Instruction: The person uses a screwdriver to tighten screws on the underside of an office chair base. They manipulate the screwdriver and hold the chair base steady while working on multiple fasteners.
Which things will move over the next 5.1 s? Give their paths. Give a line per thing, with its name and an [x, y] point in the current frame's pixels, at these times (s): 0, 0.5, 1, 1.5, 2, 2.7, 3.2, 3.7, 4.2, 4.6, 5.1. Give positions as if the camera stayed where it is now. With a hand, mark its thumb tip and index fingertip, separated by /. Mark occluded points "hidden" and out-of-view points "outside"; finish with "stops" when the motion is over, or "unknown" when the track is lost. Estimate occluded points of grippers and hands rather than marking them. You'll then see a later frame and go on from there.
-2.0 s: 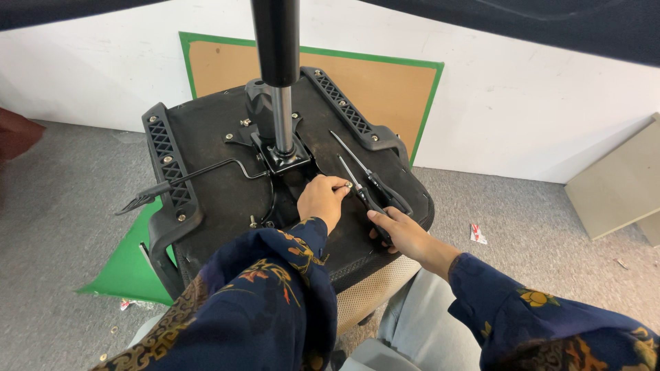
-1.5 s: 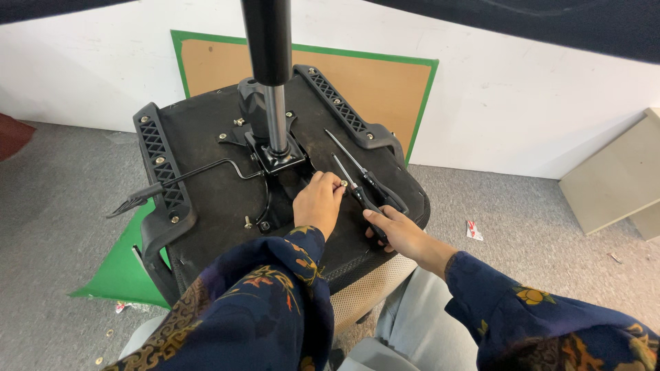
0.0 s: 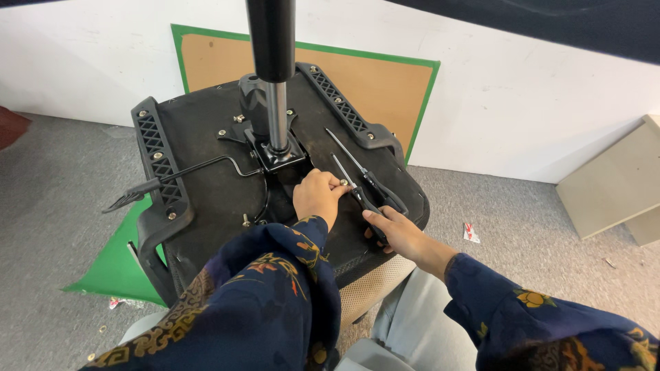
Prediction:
small brass screw: [343, 182] [341, 185] [343, 185] [344, 184] [345, 185] [334, 200] [226, 251] [211, 241] [250, 291] stops
black office chair with mesh back: [282, 180] [282, 180] [282, 180] [282, 180] [282, 180] [282, 180] [282, 180] [282, 180] [282, 180] [297, 185] [297, 191]
left hand: [349, 187]/[338, 191] [346, 188]/[341, 186] [344, 191]/[343, 186] [348, 187]/[339, 186] [350, 188]/[340, 190] [340, 203]/[339, 196] [246, 225]/[240, 218] [236, 224]/[230, 211] [207, 226]/[177, 203] [199, 217]/[161, 193] [199, 233]/[166, 208]
right hand: [367, 211]/[367, 222] [366, 211]/[366, 223] [367, 212]/[366, 223] [367, 211]/[367, 222] [368, 212]/[368, 224] [369, 210]/[369, 220] [365, 208]/[368, 222] [365, 210]/[368, 223] [367, 209]/[369, 221] [374, 207]/[376, 219] [378, 209]/[381, 221]

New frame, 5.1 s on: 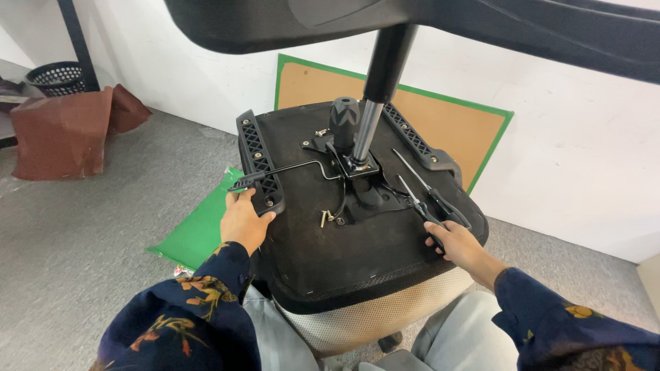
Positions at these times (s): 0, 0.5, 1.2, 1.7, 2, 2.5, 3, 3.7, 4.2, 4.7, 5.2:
black-handled screwdriver: [420, 207] [364, 220] [320, 214] [320, 214] [315, 218] [309, 214] [300, 215] [307, 215] [302, 219] [302, 218] [303, 209]
black office chair with mesh back: [360, 193] [348, 198] [305, 213] stops
left hand: [272, 214]/[251, 189] [279, 234]/[252, 211] [295, 272]/[266, 274] [238, 260]/[240, 260] [276, 222]/[271, 211] [277, 229]/[281, 221] [278, 231]/[283, 221] [278, 229]/[283, 221] [278, 230]/[282, 221] [288, 237]/[294, 217] [301, 238]/[297, 231]
right hand: [428, 223]/[428, 236] [381, 246]/[384, 244] [328, 204]/[344, 180] [321, 205]/[335, 180] [317, 211]/[329, 187] [297, 188]/[319, 179] [290, 206]/[299, 194] [298, 195]/[326, 194] [301, 214]/[304, 197] [312, 216]/[302, 202] [288, 188]/[328, 178]

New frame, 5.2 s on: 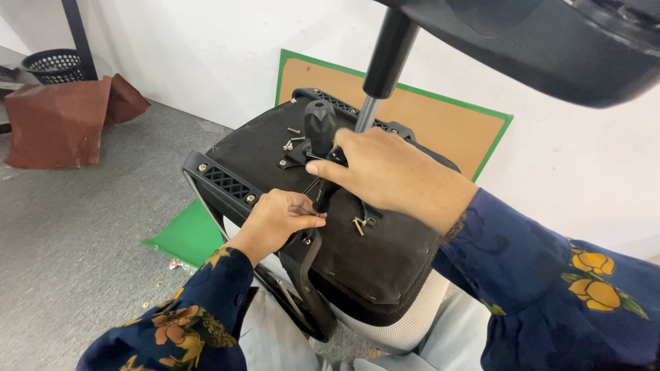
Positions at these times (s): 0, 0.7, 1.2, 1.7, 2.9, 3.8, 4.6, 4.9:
black-handled screwdriver: [326, 194] [319, 199] [331, 202] [328, 199] [324, 205] [335, 205] [329, 202] [334, 204]
left hand: [321, 222]/[316, 216] [322, 228]/[308, 222] [297, 201]/[290, 180] [290, 221]/[298, 200] stops
right hand: [316, 171]/[353, 165] [300, 190]/[309, 158] [338, 199]/[311, 162] [341, 201]/[329, 177] [335, 212]/[319, 190] [337, 189]/[354, 184] [335, 210]/[320, 185] [338, 186]/[346, 178]

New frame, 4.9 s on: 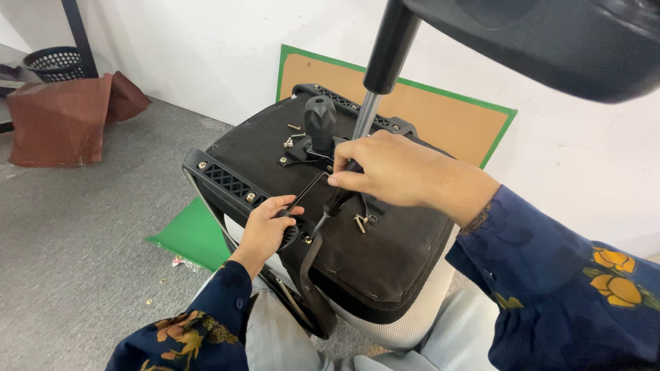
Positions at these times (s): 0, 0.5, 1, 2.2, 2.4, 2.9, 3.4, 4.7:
right hand: [337, 185]/[345, 176] [334, 179]/[352, 170] [317, 197]/[315, 153] [321, 180]/[349, 174] [323, 202]/[323, 189] [328, 210]/[321, 190] [331, 206]/[328, 188] [320, 205]/[317, 173]

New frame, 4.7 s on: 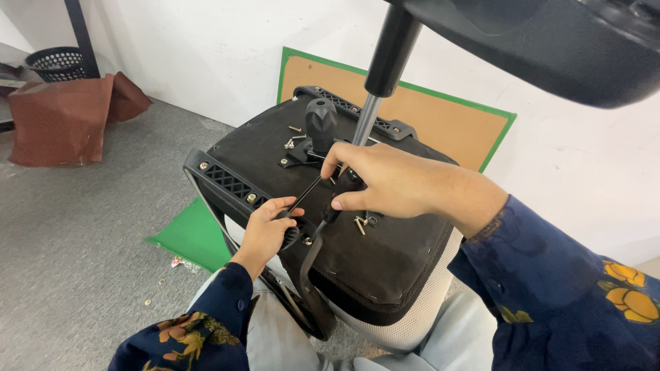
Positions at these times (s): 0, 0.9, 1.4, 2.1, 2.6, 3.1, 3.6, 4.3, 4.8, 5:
right hand: [321, 206]/[318, 175] [347, 213]/[338, 195] [331, 204]/[330, 190] [343, 217]/[328, 188] [360, 211]/[341, 207] [343, 206]/[336, 187] [337, 204]/[335, 189] [351, 225]/[338, 218] [344, 206]/[336, 191] [336, 219]/[325, 189]

